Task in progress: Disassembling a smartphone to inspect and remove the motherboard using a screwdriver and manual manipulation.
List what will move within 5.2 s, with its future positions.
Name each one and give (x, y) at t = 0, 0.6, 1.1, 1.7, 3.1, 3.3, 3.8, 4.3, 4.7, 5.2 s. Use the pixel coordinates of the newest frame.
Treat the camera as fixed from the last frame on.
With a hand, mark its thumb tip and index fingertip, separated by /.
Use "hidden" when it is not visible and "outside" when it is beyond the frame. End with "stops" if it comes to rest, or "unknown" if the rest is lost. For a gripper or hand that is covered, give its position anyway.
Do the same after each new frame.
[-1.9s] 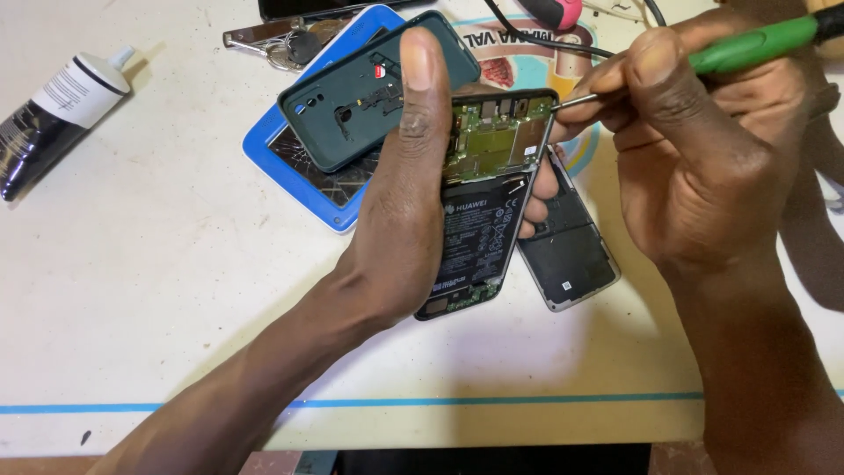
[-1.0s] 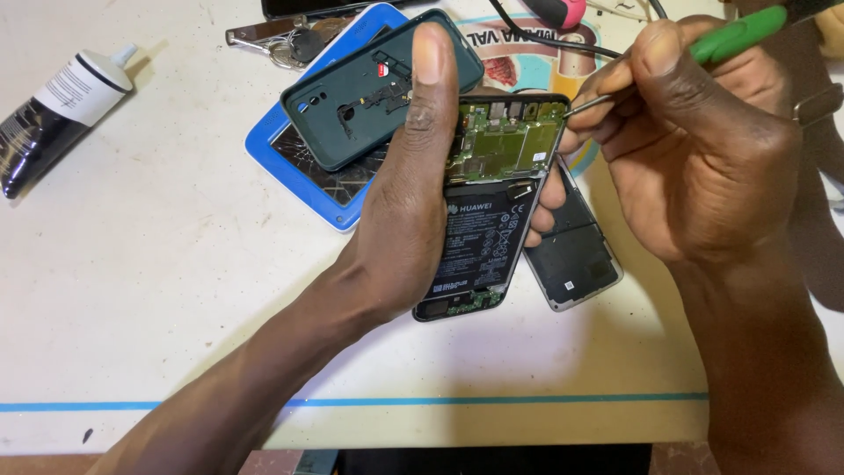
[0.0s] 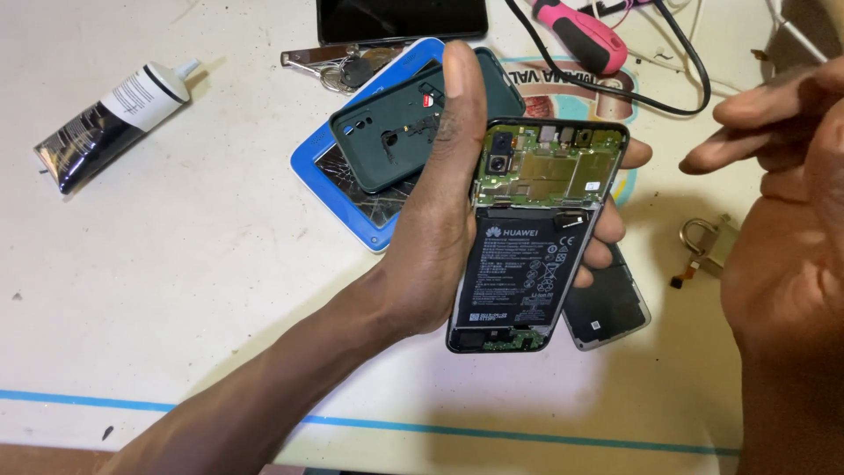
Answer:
opened Huawei phone body with battery: (534, 240) (540, 250) (547, 257) (544, 252) (569, 250) (575, 253) (573, 266) stops
green and black precision screwdriver: (840, 182) (798, 283) (808, 274) (830, 265) (801, 232) (804, 217) (832, 160) outside (839, 176) (814, 169)
left hand: (441, 63)/(645, 165) (457, 77)/(654, 183) (463, 74)/(659, 186) (546, 228)/(639, 169) (596, 288)/(625, 152) (585, 310)/(632, 175) (570, 319)/(649, 191) (579, 309)/(624, 193) (569, 317)/(636, 171) (574, 318)/(629, 166)
right hand: outside/(805, 79) (754, 235)/(679, 235) (746, 219)/(692, 226) (796, 215)/(704, 222) (817, 243)/(771, 215) outside/(785, 198) outside/(798, 136) (792, 171)/(771, 130) (759, 176)/(770, 133) (713, 173)/(760, 125)

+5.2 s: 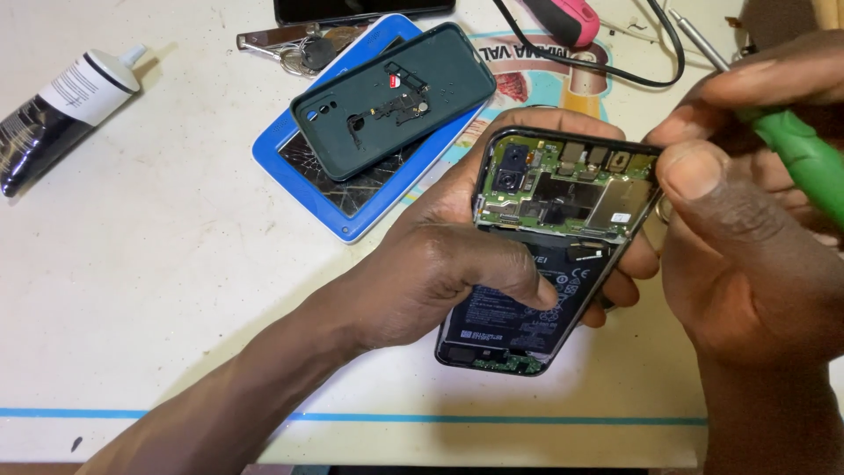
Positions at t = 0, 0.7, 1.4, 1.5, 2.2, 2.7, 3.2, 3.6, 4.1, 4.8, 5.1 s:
opened Huawei phone body with battery: (551, 253) (608, 144) (419, 75) (419, 65) (434, 79) (425, 84) (430, 93) (419, 83) (443, 102) (429, 96) (447, 109)
green and black precision screwdriver: (789, 137) outside (661, 203) (727, 177) (830, 125) (812, 104) (812, 71) (795, 134) (783, 69) (787, 99) (762, 77)
left hand: (545, 307)/(600, 143) (551, 203)/(541, 155) (469, 74)/outside (483, 76)/outside (507, 95)/(517, 34) (520, 104)/(532, 9) (527, 117)/(547, 21) (509, 106)/(529, 10) (532, 137)/(563, 41) (520, 129)/(546, 34) (527, 144)/(559, 54)
right hand: (686, 147)/(733, 94) (773, 46)/outside (560, 164)/(602, 129) (648, 111)/(667, 81) (763, 87)/(692, 78) (724, 80)/(693, 83) (726, 67)/(673, 92) (684, 102)/(662, 108) (705, 88)/(683, 110) (699, 91)/(671, 104) (695, 89)/(659, 131)

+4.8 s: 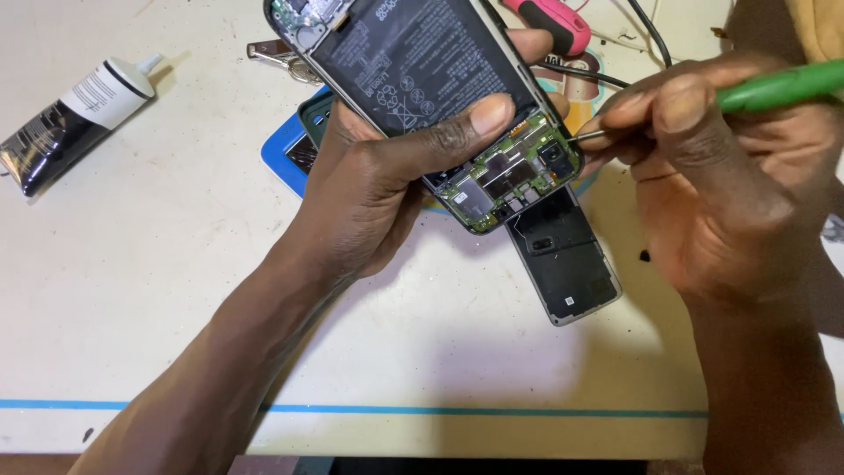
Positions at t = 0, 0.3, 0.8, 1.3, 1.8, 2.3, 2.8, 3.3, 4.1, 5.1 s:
opened Huawei phone body with battery: (429, 92) (445, 104) (423, 90) (444, 101) (423, 89) (451, 113) (458, 124) (453, 122) (433, 126) (431, 126)
green and black precision screwdriver: (752, 95) (729, 75) (746, 103) (706, 87) (745, 117) (705, 92) (726, 124) (692, 153) (749, 101) (739, 112)
green phone motherboard: (508, 172) (508, 172) (508, 172) (508, 172) (508, 172) (516, 186) (515, 171) (513, 168) (582, 111) (573, 121)
left hand: (510, 119)/(533, 37) (516, 133)/(547, 56) (498, 113)/(530, 33) (506, 140)/(541, 53) (487, 111)/(523, 26) (506, 119)/(534, 54) (505, 117)/(528, 79) (514, 124)/(526, 93) (515, 135)/(509, 80) (512, 135)/(497, 88)
right hand: (673, 89)/(650, 102) (670, 87)/(639, 125) (678, 92)/(636, 103) (661, 87)/(618, 127) (683, 100)/(650, 108) (679, 69)/(620, 111) (667, 69)/(630, 65) (587, 125)/(587, 106) (662, 73)/(652, 71) (636, 83)/(619, 77)

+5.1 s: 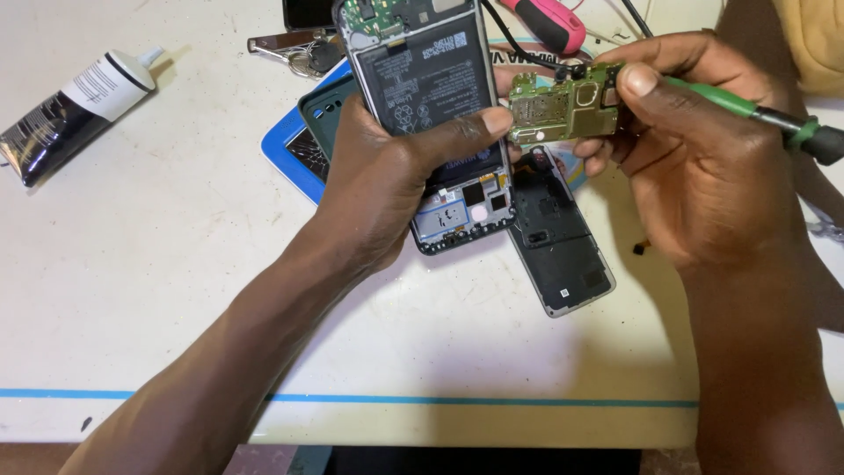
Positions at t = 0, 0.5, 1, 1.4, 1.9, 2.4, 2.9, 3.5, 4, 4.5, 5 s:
opened Huawei phone body with battery: (430, 116) (329, 72) (322, 73) (337, 78) (400, 99) (423, 124) (423, 136) (370, 120) (429, 171) (465, 200) (474, 213)
green and black precision screwdriver: (725, 102) (682, 116) (568, 203) (539, 196) (600, 131) (600, 148) (593, 158) stops
green phone motherboard: (567, 108) (565, 162) (521, 251) (513, 252) (501, 232) (501, 232) (501, 232) (501, 232) (510, 204) (552, 150) (543, 154)
black phone back cover: (554, 235) (554, 235) (554, 235) (525, 235) (523, 219) stops
left hand: (509, 124)/(494, 80) (371, 20)/(370, 20) (368, 31)/(363, 16) (366, 21)/(385, 27) (439, 66)/(457, 38) (452, 77)/(505, 55) (452, 71)/(521, 57) (409, 85)/(370, 29) (467, 173)/(441, 62) (494, 208)/(493, 98) (492, 194)/(450, 159)
right hand: (628, 76)/(612, 70) (601, 106)/(592, 104) (523, 205)/(517, 202) (495, 242)/(515, 164) (590, 106)/(590, 92) (630, 111)/(612, 100) (583, 104)/(580, 97) (540, 234)/(525, 136) (526, 239)/(521, 155) (561, 181)/(563, 68) (542, 180)/(556, 80)

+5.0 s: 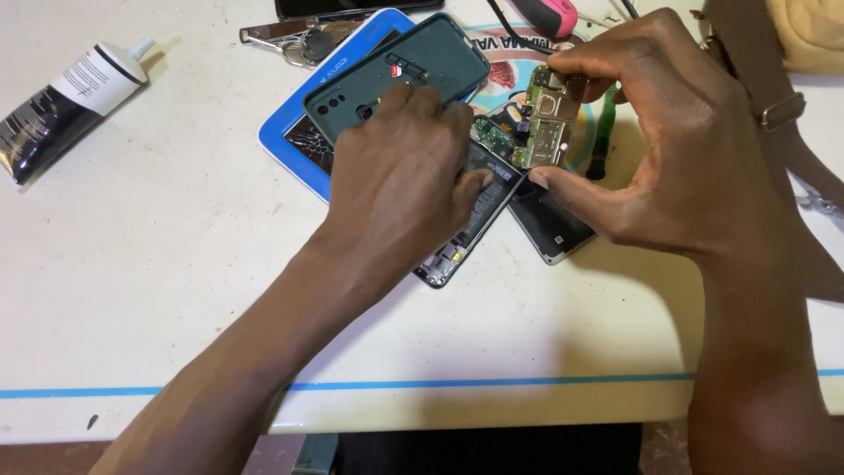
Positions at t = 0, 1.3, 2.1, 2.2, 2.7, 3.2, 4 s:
green phone motherboard: (549, 119) (579, 71) (492, 62) (488, 58) (528, 66) (441, 16) (436, 29)
left hand: (489, 179)/(446, 145) (521, 179)/(558, 40) (537, 138)/(526, 26) (543, 124)/(532, 15) (519, 93)/(498, 5) (443, 53)/(444, 7) (443, 34)/(480, 33)
right hand: (539, 160)/(552, 58) (528, 177)/(607, 29) (527, 146)/(557, 29) (534, 133)/(566, 21) (573, 107)/(590, 3) outside outside

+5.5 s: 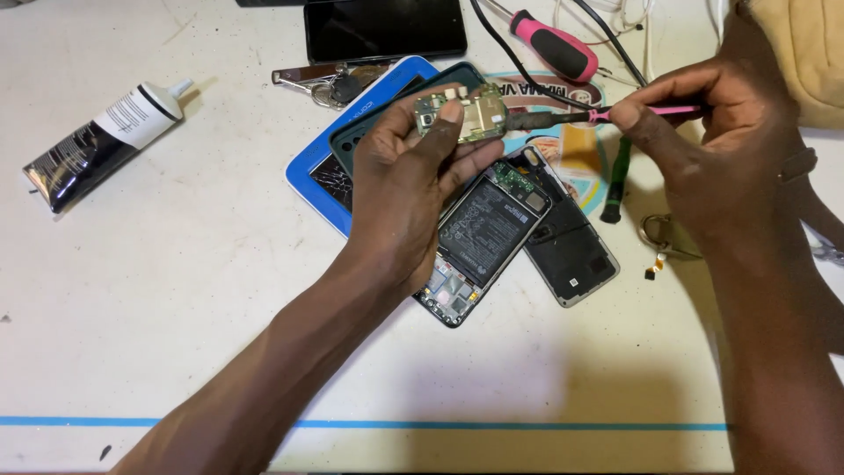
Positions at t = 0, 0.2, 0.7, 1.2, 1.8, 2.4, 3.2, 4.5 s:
green phone motherboard: (462, 113) (488, 121) (514, 125) (533, 132) (658, 214) (548, 158) (560, 176) (543, 166)
pink-handled cleaning brush: (600, 115) (580, 129) (593, 130) (583, 150) (788, 82) (646, 129) (641, 137) (635, 144)
left hand: (452, 106)/(465, 96) (460, 118)/(484, 111) (488, 126)/(519, 111) (505, 137)/(540, 112) (648, 244)/(663, 176) (554, 185)/(556, 117) (570, 205)/(567, 135) (535, 174)/(555, 128)
right hand: (620, 104)/(642, 97) (593, 117)/(617, 115) (605, 118)/(628, 118) (593, 138)/(619, 136) (811, 68)/(802, 91) (652, 124)/(688, 126) (643, 128)/(686, 124) (642, 134)/(682, 138)

